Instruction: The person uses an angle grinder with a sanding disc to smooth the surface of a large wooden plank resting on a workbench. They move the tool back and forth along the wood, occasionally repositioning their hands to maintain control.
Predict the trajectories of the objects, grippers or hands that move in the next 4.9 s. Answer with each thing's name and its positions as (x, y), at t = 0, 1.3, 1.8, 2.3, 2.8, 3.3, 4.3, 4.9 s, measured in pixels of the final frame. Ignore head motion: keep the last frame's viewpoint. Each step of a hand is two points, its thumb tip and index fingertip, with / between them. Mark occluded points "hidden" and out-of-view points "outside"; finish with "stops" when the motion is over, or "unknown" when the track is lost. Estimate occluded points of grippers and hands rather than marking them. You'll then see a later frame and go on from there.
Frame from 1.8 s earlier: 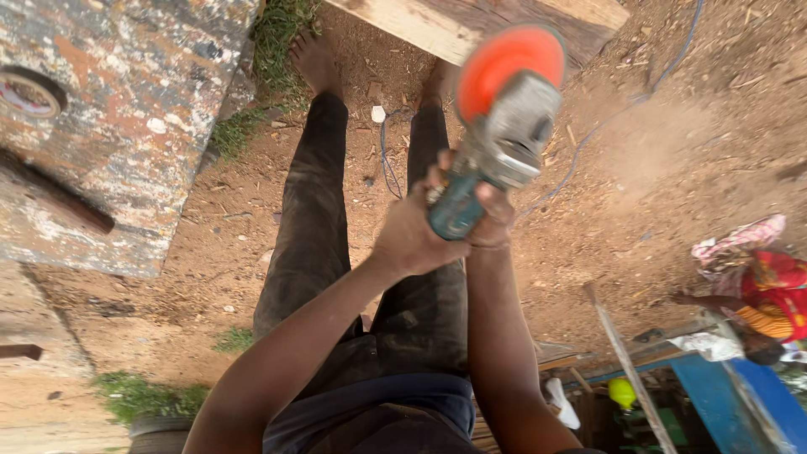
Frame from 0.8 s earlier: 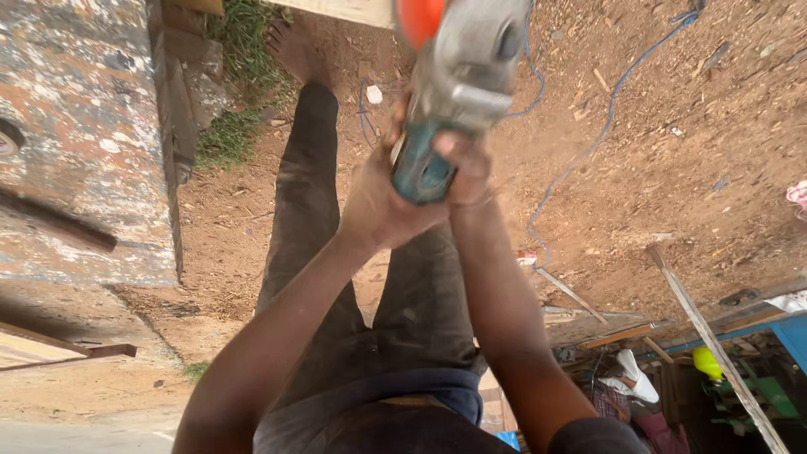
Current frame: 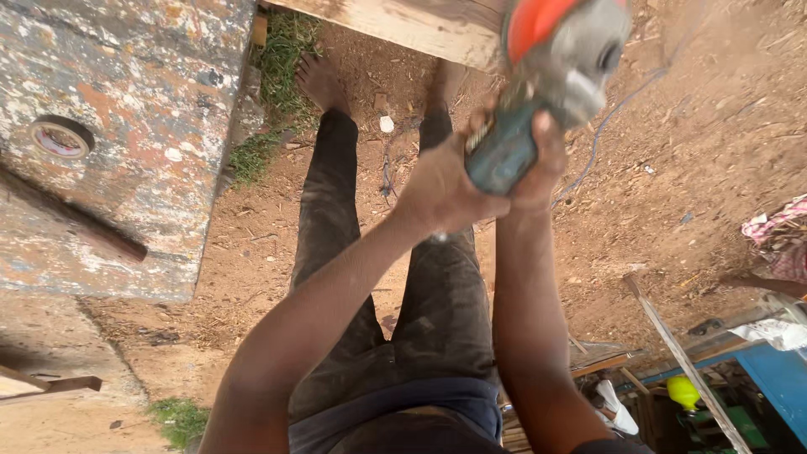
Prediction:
teal angle grinder with orange sanding disc: (536, 111) (476, 60) (472, 79) (156, 30) (385, 73) (255, 8) outside outside
left hand: (504, 207)/(469, 134) (470, 171)/(446, 102) (461, 196)/(416, 131) (258, 136)/(235, 86) (401, 196)/(365, 134) (330, 142)/(258, 54) (140, 74)/(131, 20) (393, 121)/(372, 62)
right hand: (542, 116)/(505, 82) (454, 49)/(426, 18) (470, 110)/(439, 71) (113, 47)/(121, 16) (360, 105)/(343, 68) (208, 22)/(220, 14) outside outside

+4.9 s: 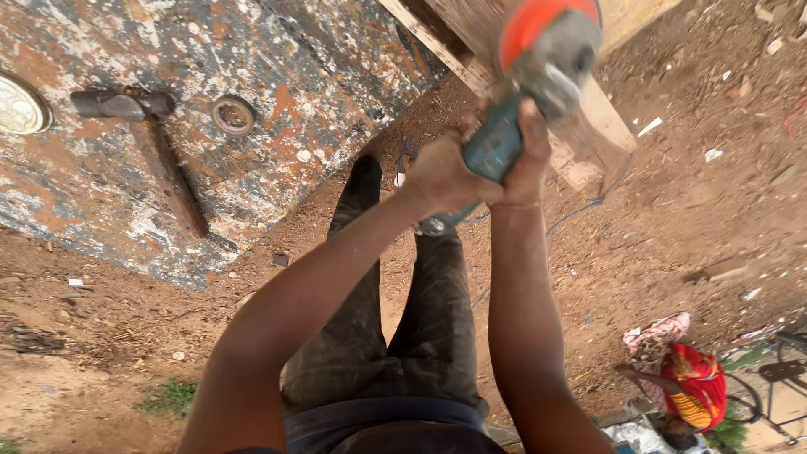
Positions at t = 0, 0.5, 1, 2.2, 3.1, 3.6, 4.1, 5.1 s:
teal angle grinder with orange sanding disc: (521, 103) (556, 192) (565, 195) (397, 67) (510, 96) (376, 3) outside (510, 147)
left hand: (493, 195)/(472, 149) (520, 253)/(502, 211) (523, 260)/(494, 210) (419, 163)/(393, 124) (493, 183)/(473, 145) (415, 88)/(403, 59) (412, 57)/(405, 40) (482, 220)/(451, 156)
right hand: (532, 104)/(498, 90) (580, 190)/(555, 169) (585, 216)/(550, 183) (389, 78)/(378, 56) (512, 83)/(484, 75) outside outside (513, 155)/(480, 126)

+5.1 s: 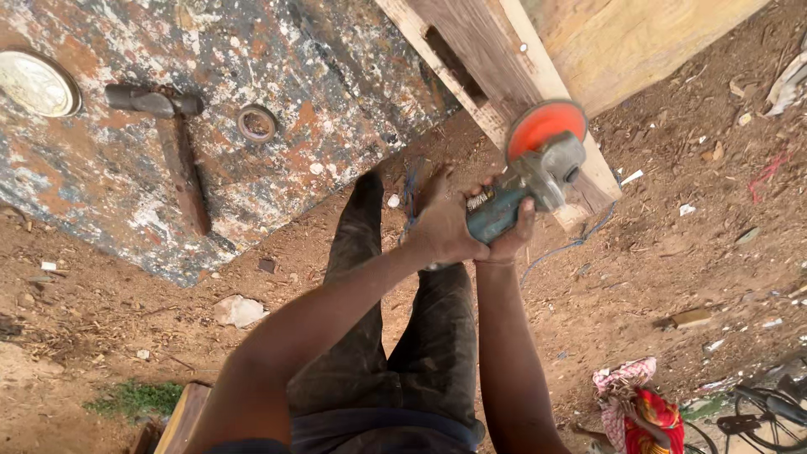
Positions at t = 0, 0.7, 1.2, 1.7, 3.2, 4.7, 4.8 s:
teal angle grinder with orange sanding disc: (522, 185) (409, 96) (447, 109) (337, 52) (546, 282) (542, 289) (555, 265)
left hand: (486, 249)/(463, 184) (416, 183)/(410, 147) (454, 194)/(428, 142) (388, 130)/(376, 94) (519, 328)/(510, 267) (524, 339)/(515, 293) (526, 323)/(518, 272)
right hand: (526, 194)/(498, 162) (390, 87)/(378, 79) (440, 98)/(428, 86) unknown

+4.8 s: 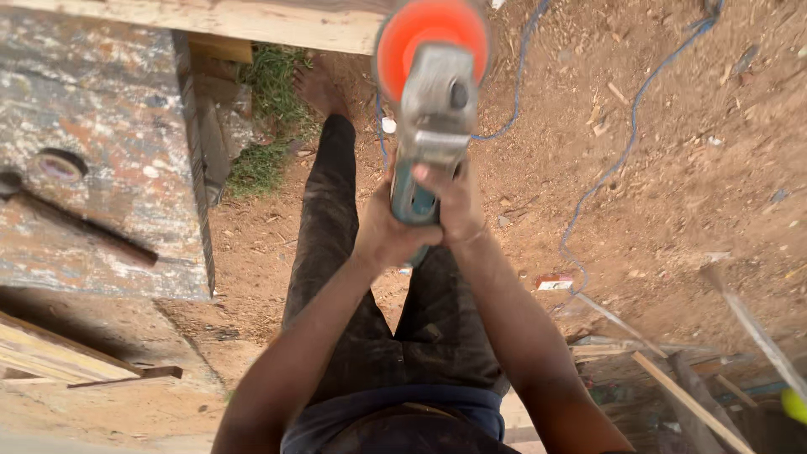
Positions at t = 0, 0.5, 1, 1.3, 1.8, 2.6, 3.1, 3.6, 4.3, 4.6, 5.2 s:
teal angle grinder with orange sanding disc: (431, 141) (195, 11) outside (184, 82) (563, 178) (498, 172) (530, 136) (516, 134) (536, 77) (515, 142) (561, 95)
left hand: (440, 234)/(419, 173) (284, 110)/(274, 75) (44, 32)/(51, 14) (268, 165)/(251, 122) (530, 248)/(495, 204) (511, 248)/(483, 210) (528, 224)/(500, 181) (526, 210)/(495, 165) (512, 173)/(490, 135) (508, 216)/(479, 171) (543, 178)/(520, 135)
right hand: (418, 171)/(406, 143) (157, 15)/(174, 14) outside (167, 108)/(184, 78) (558, 185)/(540, 168) (503, 176)/(499, 144) (540, 143)/(515, 111) (527, 136)/(509, 102) (548, 87)/(528, 65) (526, 135)/(523, 94) (567, 100)/(543, 82)

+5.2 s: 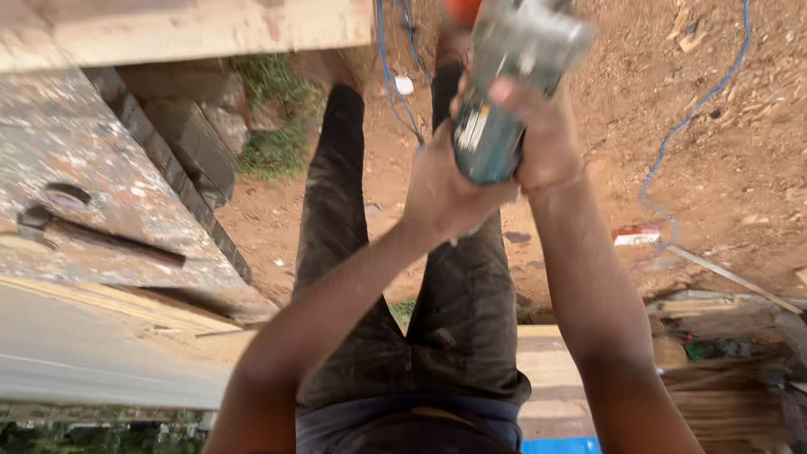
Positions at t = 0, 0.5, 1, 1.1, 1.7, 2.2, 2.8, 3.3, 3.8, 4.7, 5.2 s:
teal angle grinder with orange sanding disc: (511, 76) (469, 2) outside outside outside outside outside outside outside outside outside
left hand: (508, 188)/(477, 131) (500, 124)/(444, 59) outside outside outside outside outside outside outside outside outside
right hand: (499, 96)/(482, 63) (430, 39)/outside outside outside outside outside outside outside outside outside/(470, 5) outside

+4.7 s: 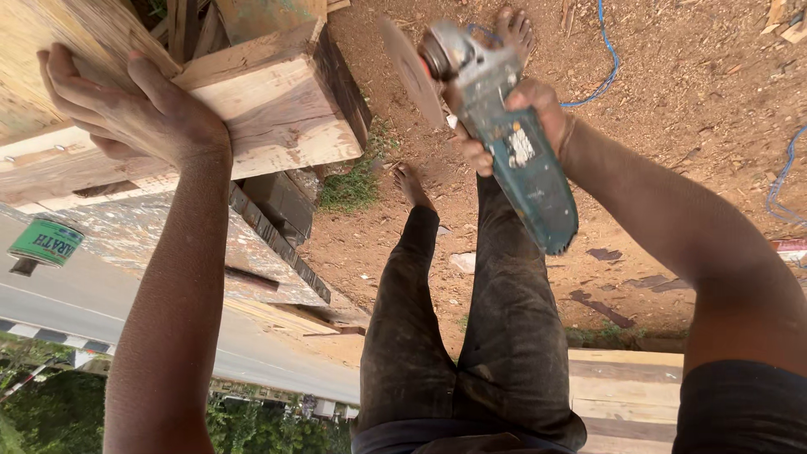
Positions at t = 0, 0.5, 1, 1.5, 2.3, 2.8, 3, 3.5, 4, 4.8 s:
teal angle grinder with orange sanding disc: (496, 111) (467, 105) (472, 177) (455, 188) (434, 180) (439, 190) (430, 194) (445, 199) (436, 184) (478, 122)
left hand: (126, 57)/(52, 53) (133, 58)/(55, 57) (113, 66)/(34, 70) (139, 17)/(89, 21) (172, 11)/(96, 22) outside/(85, 17) outside/(75, 8) (172, 20)/(111, 44) (153, 49)/(118, 77) (183, 51)/(108, 51)
right hand: (510, 104)/(464, 131) (469, 95)/(420, 106) (479, 176)/(443, 188) (455, 210)/(430, 181) (440, 186)/(412, 160) (444, 191)/(417, 167) (443, 199)/(412, 170) (450, 210)/(421, 180) (439, 204)/(410, 167) (486, 116)/(437, 125)

